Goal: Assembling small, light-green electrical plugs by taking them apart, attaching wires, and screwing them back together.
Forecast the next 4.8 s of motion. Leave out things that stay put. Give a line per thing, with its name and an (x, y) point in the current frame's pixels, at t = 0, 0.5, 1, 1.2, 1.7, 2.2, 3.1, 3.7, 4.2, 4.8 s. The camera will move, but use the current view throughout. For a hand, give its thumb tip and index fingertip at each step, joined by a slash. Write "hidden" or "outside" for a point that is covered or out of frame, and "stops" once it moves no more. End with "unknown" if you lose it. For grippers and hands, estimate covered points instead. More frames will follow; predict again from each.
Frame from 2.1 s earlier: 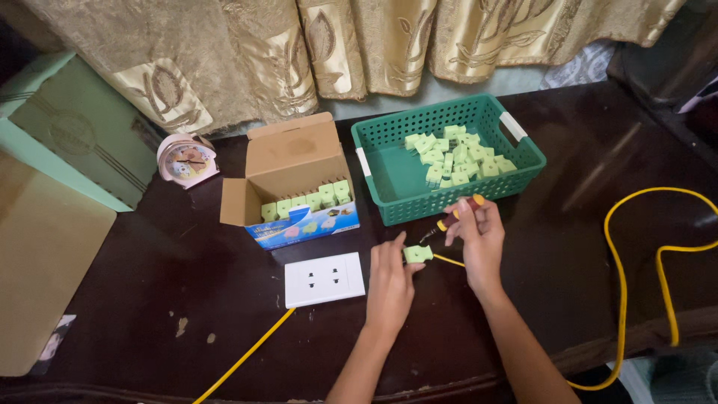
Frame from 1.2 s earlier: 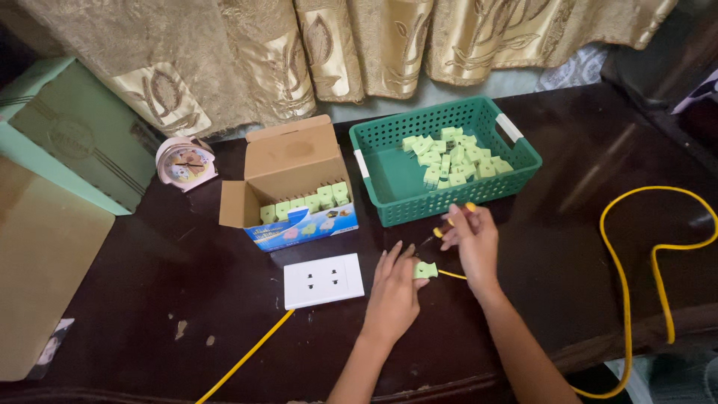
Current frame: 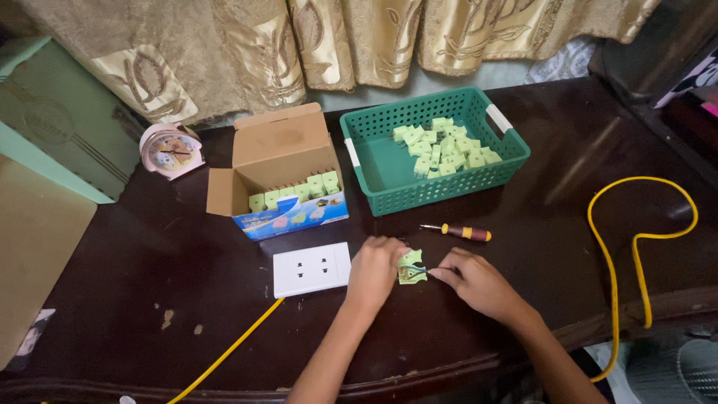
maroon and yellow screwdriver: (460, 231) (460, 231) (460, 231) (460, 231) (460, 231) (460, 231) (429, 254) (426, 250) (431, 249) (426, 254)
brass plug prong: hidden hidden hidden hidden (387, 260) (379, 263) (386, 236) (395, 243) (402, 241) (401, 240)
left hand: (410, 250)/(405, 253) (416, 294)/(411, 263) (404, 270)/(402, 260) (395, 265)/(396, 266) (375, 261)/(375, 265) (370, 259)/(366, 264) (382, 246)/(380, 235) (393, 255)/(394, 243) (404, 252)/(404, 244) (402, 251)/(403, 241)
right hand: (434, 271)/(440, 276) (437, 274)/(440, 278) (443, 266)/(443, 272) (444, 263)/(442, 271) (442, 257)/(441, 263) (465, 226)/(472, 219) (420, 262)/(426, 248) (417, 256)/(416, 240) (419, 256)/(421, 245) (419, 258)/(430, 247)

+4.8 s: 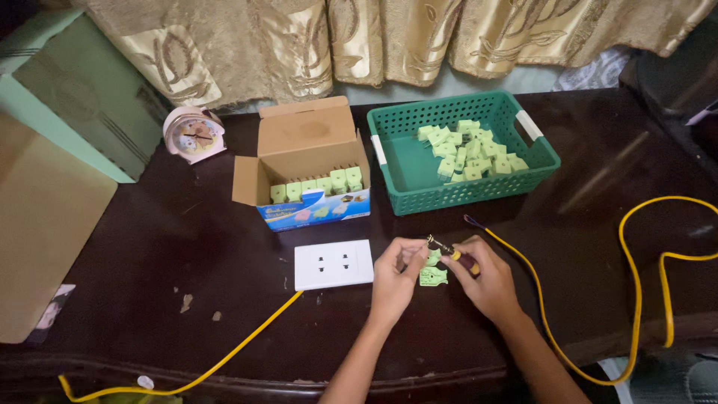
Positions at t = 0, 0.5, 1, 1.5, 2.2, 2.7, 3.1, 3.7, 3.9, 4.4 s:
right hand: (443, 260)/(455, 250) (441, 262)/(449, 240) (443, 260)/(447, 247) (442, 265)/(453, 241) (441, 263)/(446, 241) (442, 262)/(447, 252) (437, 269)/(450, 246) (449, 258)/(446, 260) (440, 268)/(453, 257) (450, 258)/(448, 269)

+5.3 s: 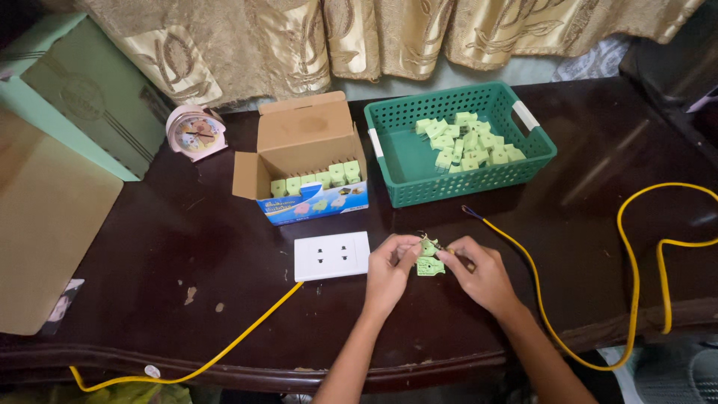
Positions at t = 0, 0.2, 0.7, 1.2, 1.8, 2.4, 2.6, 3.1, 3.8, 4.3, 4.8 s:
brass plug prong: (423, 238) (420, 236) (422, 262) (419, 265) stops
brass plug prong: hidden hidden hidden hidden (405, 254) (413, 231) (416, 232) stops
left hand: (420, 247)/(421, 241) (417, 245)/(418, 239) (418, 263)/(419, 258) (406, 269)/(414, 272) (394, 257)/(395, 256) (405, 237)/(407, 234) (407, 237)/(407, 229) (408, 239)/(411, 233) (416, 246)/(416, 236) stops
right hand: (440, 256)/(448, 256) (434, 260)/(449, 249) (433, 264)/(448, 250) (431, 263)/(448, 251) (439, 254)/(453, 242) (438, 252)/(442, 239) (437, 253)/(440, 240) (437, 255)/(443, 242) (435, 256)/(440, 234) (441, 248)/(439, 237) (437, 256)/(451, 245)

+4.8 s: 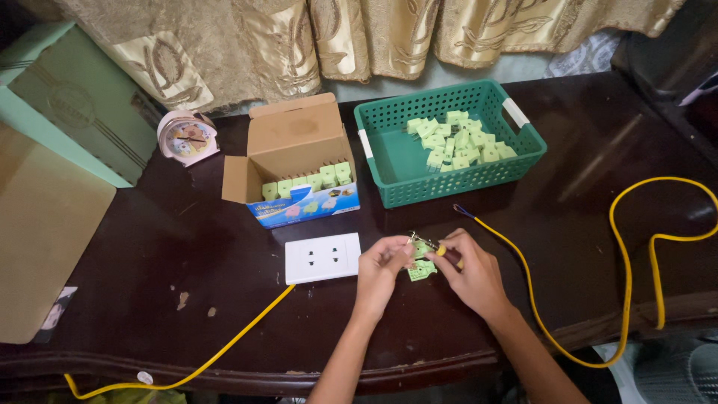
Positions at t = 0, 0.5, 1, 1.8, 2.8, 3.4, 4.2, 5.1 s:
right hand: (430, 256)/(444, 245) (425, 262)/(432, 232) (434, 247)/(427, 241) (430, 257)/(440, 248) (432, 252)/(431, 241) (429, 260)/(441, 250) (428, 262)/(441, 252) (429, 258)/(432, 250)

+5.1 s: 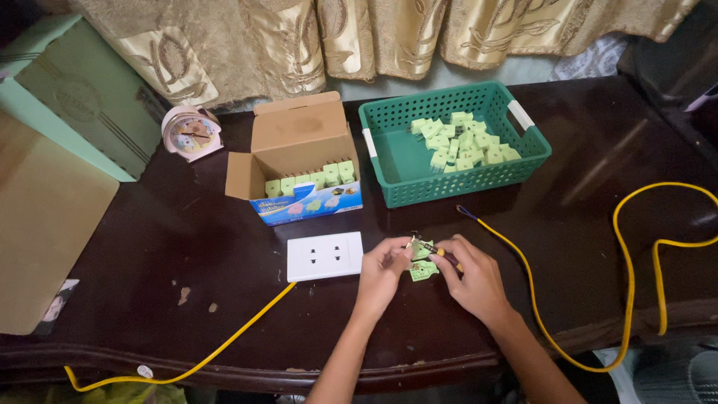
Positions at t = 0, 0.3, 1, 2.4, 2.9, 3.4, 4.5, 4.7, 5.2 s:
maroon and yellow screwdriver: (443, 254) (443, 255) (437, 251) (454, 258) (456, 259) (477, 246) (498, 263) stops
light-green plug cover: (421, 250) (421, 250) (421, 250) (421, 250) (421, 250) (421, 250) (434, 262) (428, 265) (428, 268)
brass plug prong: (411, 241) (409, 241) (411, 243) (416, 274) (415, 274) (418, 273) hidden hidden hidden
left hand: (411, 252)/(412, 241) (407, 251)/(410, 241) (409, 253)/(414, 243) (411, 277)/(418, 276) (408, 277)/(415, 279) (421, 278)/(417, 262) (418, 275)/(412, 259) (425, 280)/(411, 248) (402, 296)/(418, 252)
right hand: (432, 258)/(436, 249) (432, 257)/(433, 249) (439, 251)/(434, 253) (426, 260)/(438, 252) (427, 259)/(440, 253) (449, 240)/(462, 240) (428, 271)/(430, 264) (425, 271)/(426, 264) (422, 281)/(425, 270)

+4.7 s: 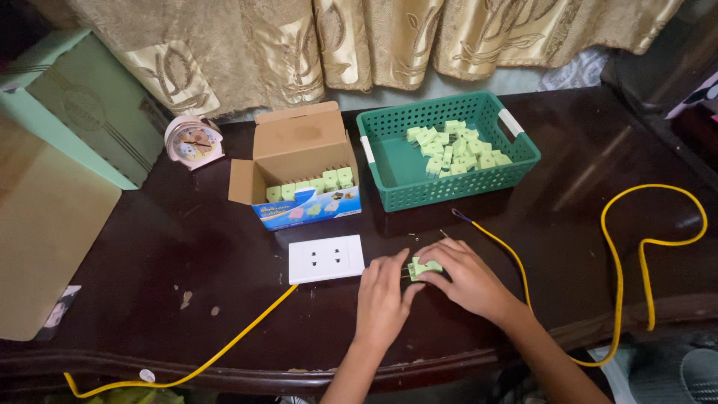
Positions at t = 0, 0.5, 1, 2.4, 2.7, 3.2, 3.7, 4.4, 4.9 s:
light-green plug body: (422, 272) (424, 272) (432, 290) (424, 230) (423, 225) (403, 224) (399, 224) (407, 231) (404, 232)
light-green plug cover: (424, 267) (424, 270) (432, 289) (424, 230) (424, 225) (403, 224) (399, 224) (407, 230) (404, 232)
left hand: (421, 282)/(407, 252) (399, 298)/(414, 254) (418, 245)/(416, 242) (420, 246)/(416, 220) (426, 242)/(419, 219) (404, 233)/(402, 225) (399, 234)/(396, 226) (405, 234)/(408, 230) (399, 233)/(409, 231)
right hand: (421, 274)/(422, 267) (418, 283)/(421, 273) (430, 302)/(434, 296) (433, 224)/(429, 228) (428, 233)/(426, 223) (427, 233)/(424, 221) (414, 237)/(420, 237) (413, 236)/(414, 235) (449, 226)/(451, 211)

